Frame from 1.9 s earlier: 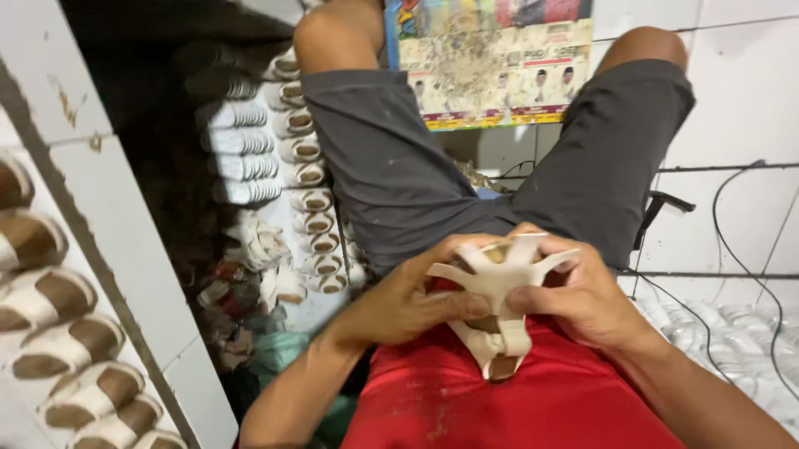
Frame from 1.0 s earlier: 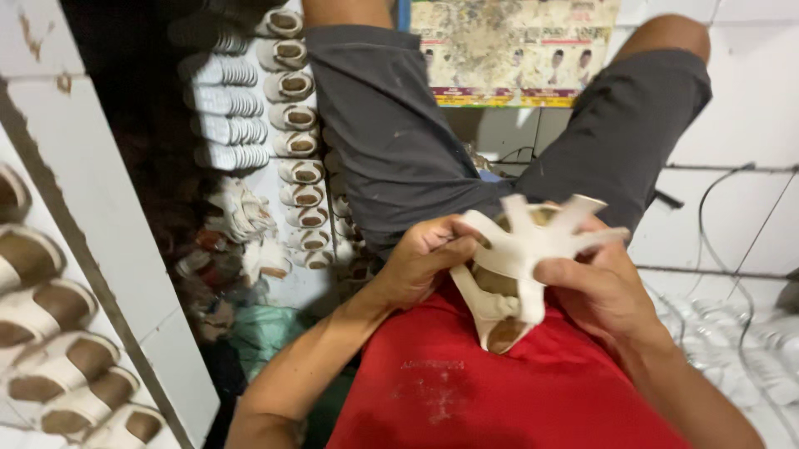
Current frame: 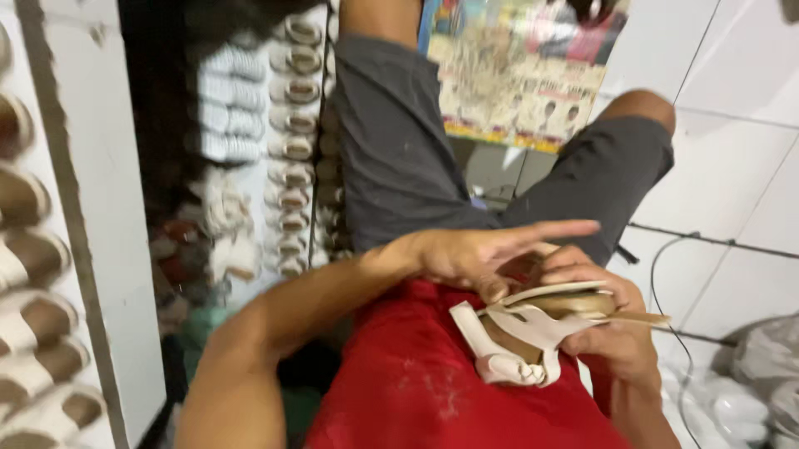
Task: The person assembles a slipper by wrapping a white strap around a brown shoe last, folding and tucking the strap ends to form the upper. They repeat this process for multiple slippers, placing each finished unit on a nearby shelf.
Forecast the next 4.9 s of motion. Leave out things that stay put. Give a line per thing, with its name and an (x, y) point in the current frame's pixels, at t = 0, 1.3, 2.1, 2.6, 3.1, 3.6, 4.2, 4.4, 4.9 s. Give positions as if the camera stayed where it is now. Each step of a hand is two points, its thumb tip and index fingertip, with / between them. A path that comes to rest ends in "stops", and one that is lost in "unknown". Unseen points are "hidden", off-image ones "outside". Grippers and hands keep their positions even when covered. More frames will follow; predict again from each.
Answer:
white strappy sandal on a brown last: (537, 331) (473, 309) (481, 309) (489, 346) (453, 295) (442, 307) (464, 299) (469, 299) (481, 332)
left hand: (515, 301)/(597, 220) (473, 301)/(482, 255) (482, 319)/(487, 265) (473, 369)/(483, 321) (435, 282)/(439, 235) (415, 294)/(424, 251) (456, 287)/(462, 246) (459, 290)/(466, 245) (474, 351)/(494, 303)
right hand: (561, 341)/(541, 278) (502, 237)/(502, 246) (531, 299)/(515, 269) (524, 356)/(509, 328) (497, 270)/(482, 241) (463, 262)/(456, 264) (522, 280)/(508, 243) (518, 246)/(510, 248) (511, 317)/(451, 231)

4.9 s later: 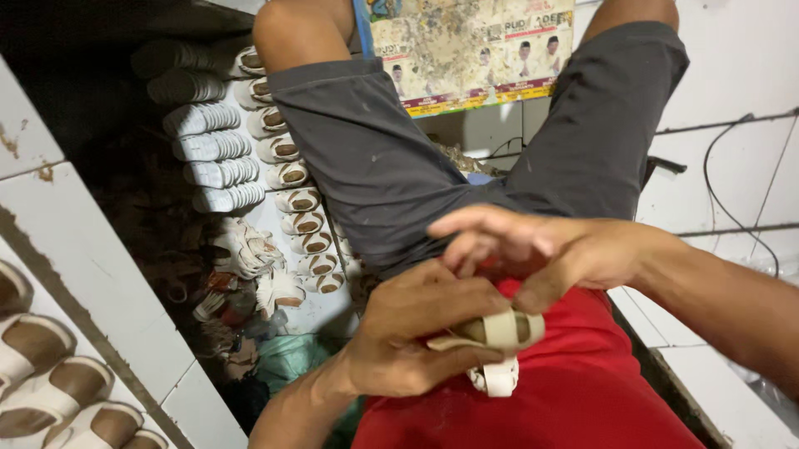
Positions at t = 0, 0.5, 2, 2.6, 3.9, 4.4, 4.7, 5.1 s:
white strappy sandal on a brown last: (497, 343) (512, 297) (526, 322) (458, 123) (516, 29) (415, 65) (354, 147) (362, 151)
left hand: (496, 364)/(500, 312) (502, 295)/(478, 246) (504, 277)/(534, 230) (424, 123)/(435, 93) (522, 104)/(485, 83) (395, 123)/(368, 104) (362, 147)/(343, 134) (365, 156)/(348, 140)
right hand: (527, 316)/(440, 240) (539, 287)/(531, 184) (559, 330)/(545, 181) (490, 221)/(543, 97) (583, 77)/(549, 49) (446, 132)/(447, 83) (360, 144)/(343, 125) (359, 140)/(365, 124)

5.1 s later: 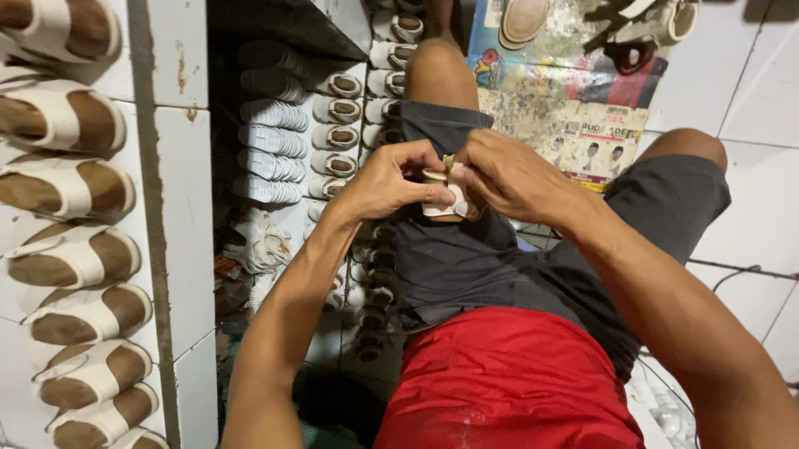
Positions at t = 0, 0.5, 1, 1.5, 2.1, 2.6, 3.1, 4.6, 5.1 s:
white strappy sandal on a brown last: (449, 192) (449, 194) (451, 193) (450, 193) (468, 216) (474, 226) (466, 223) (511, 190) (465, 170)
left hand: (449, 197)/(438, 179) (444, 193)/(436, 179) (447, 191)/(438, 177) (453, 201)/(443, 185) (459, 244)/(450, 218) (460, 255)/(444, 239) (456, 252)/(440, 241) (474, 205)/(520, 206) (452, 202)/(432, 190)
right hand: (455, 181)/(462, 171) (456, 179)/(455, 160) (459, 180)/(458, 165) (457, 188)/(466, 178) (468, 245)/(475, 195) (477, 216)/(468, 192) (459, 202)/(459, 195) (511, 161)/(548, 148) (484, 185)/(475, 131)

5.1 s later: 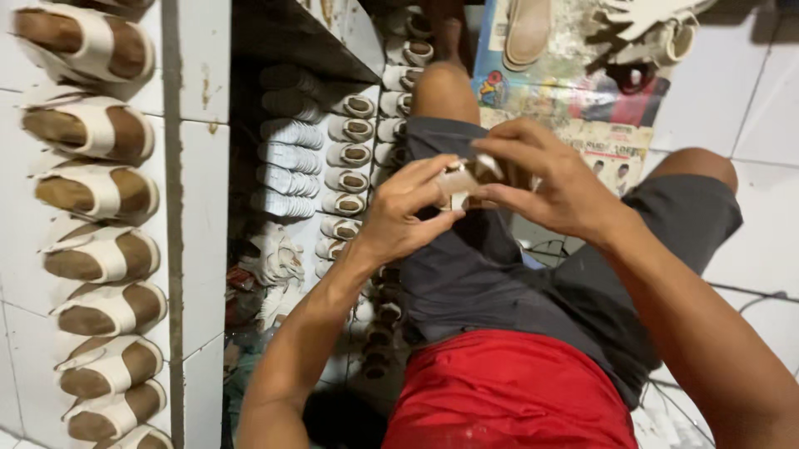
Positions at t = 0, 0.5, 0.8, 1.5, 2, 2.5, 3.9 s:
white strappy sandal on a brown last: (468, 185) (467, 192) (465, 204) (505, 136) (576, 162) (545, 212) (511, 232)
left hand: (456, 215)/(437, 204) (454, 218)/(437, 207) (455, 228)/(447, 212) (494, 195)/(460, 165) (548, 203)/(545, 133) (528, 217)/(534, 185) (478, 224)/(481, 179)
right hand: (486, 198)/(477, 147) (462, 177)/(461, 164) (485, 219)/(471, 203) (564, 153)/(570, 114) (572, 201)/(554, 179) (570, 214)/(551, 182) (536, 264)/(535, 235)

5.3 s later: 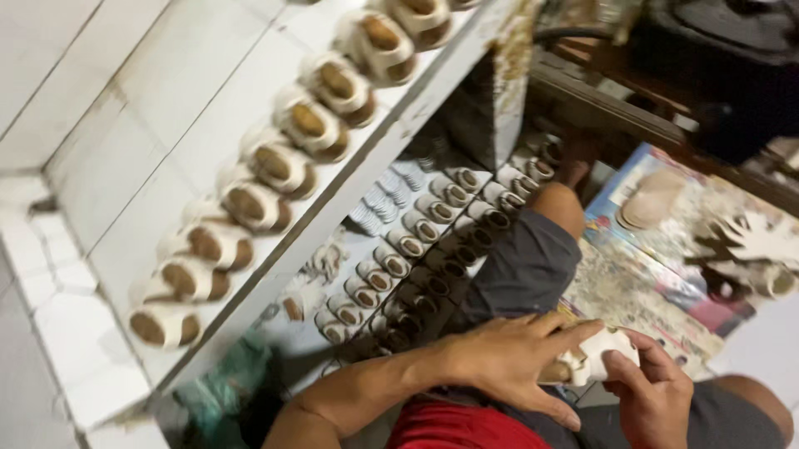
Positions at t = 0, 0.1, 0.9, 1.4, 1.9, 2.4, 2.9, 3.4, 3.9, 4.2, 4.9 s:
white strappy sandal on a brown last: (593, 357) (572, 343) (121, 355) hidden hidden hidden hidden hidden hidden hidden hidden
brown wooden shoe last: hidden hidden hidden outside outside (710, 388) (715, 369) (741, 376) (696, 359) (661, 323) (697, 362)
brown wooden shoe last: hidden hidden hidden outside (503, 135) (650, 284) (667, 302) stops
tan insole with white rim: (653, 198) (653, 198) (653, 198) (653, 198) (653, 198) (653, 198) (653, 198) (657, 205) (608, 235) (632, 284) (686, 329)
left hand: (574, 411)/(597, 318) (564, 397)/(572, 306) (73, 300)/outside outside outside (655, 296)/(659, 288) (725, 183)/(711, 160) (729, 186)/(722, 148) (614, 238)/(628, 230) (618, 338)/(615, 293) (704, 429)/(692, 298)
right hand: (618, 352)/(616, 329) (598, 338)/(596, 318) (612, 299)/(602, 286) (672, 369)/(673, 355) (636, 339)/(652, 313) (730, 363)/(712, 342) (748, 357)/(727, 336) (786, 375)/(762, 332) (709, 363)/(701, 325) (653, 350)/(701, 322) (671, 411)/(731, 406)

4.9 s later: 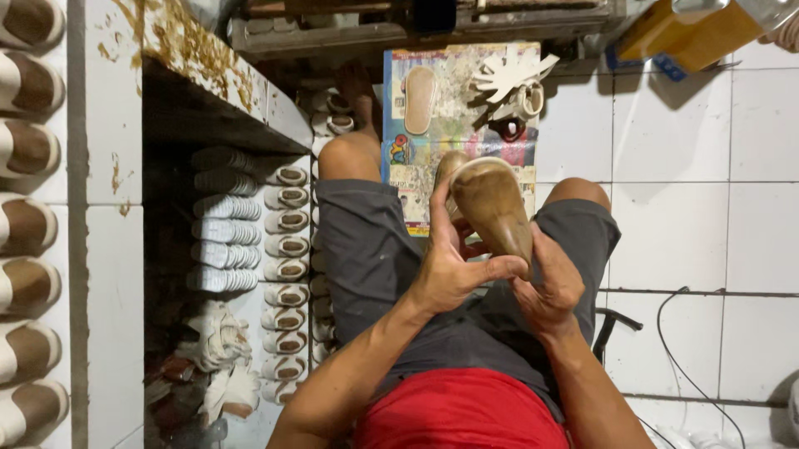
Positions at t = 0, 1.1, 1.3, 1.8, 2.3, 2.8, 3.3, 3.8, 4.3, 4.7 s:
brown wooden shoe last: (493, 215) (540, 326) (526, 317) (450, 266) (457, 181) (497, 162) (495, 174) (484, 173) (505, 135) (491, 173)
tan insole with white rim: (489, 187) (542, 293) (528, 287) (455, 268) (471, 234) (487, 200) (504, 166) (501, 142) (498, 117) (477, 133)
white multi-strap sandal upper: (514, 80) (514, 80) (514, 80) (520, 88) (496, 117) (645, 72) (510, 73) (515, 94) outside (512, 87)
white multi-strap sandal upper: (526, 101) (526, 101) (526, 101) (526, 101) (483, 135) (483, 122) (482, 107) (494, 87) (508, 65) (508, 65)
left hand: (515, 268)/(457, 170) (534, 394)/(531, 274) (525, 382)/(511, 262) (460, 300)/(433, 231) (491, 201)/(525, 171) (506, 201)/(523, 124) (502, 213)/(505, 133) (519, 199)/(515, 148) (540, 152)/(519, 78) (512, 213)/(463, 118)
right hand: (512, 259)/(534, 228) (589, 304)/(537, 286) (561, 275)/(512, 270) (506, 90)/(519, 88) (500, 99)/(501, 96) (676, 35)/(661, 51) (557, 55)/(545, 66) (520, 82)/(514, 92) (712, 93)/(691, 98) (495, 228)/(529, 189)

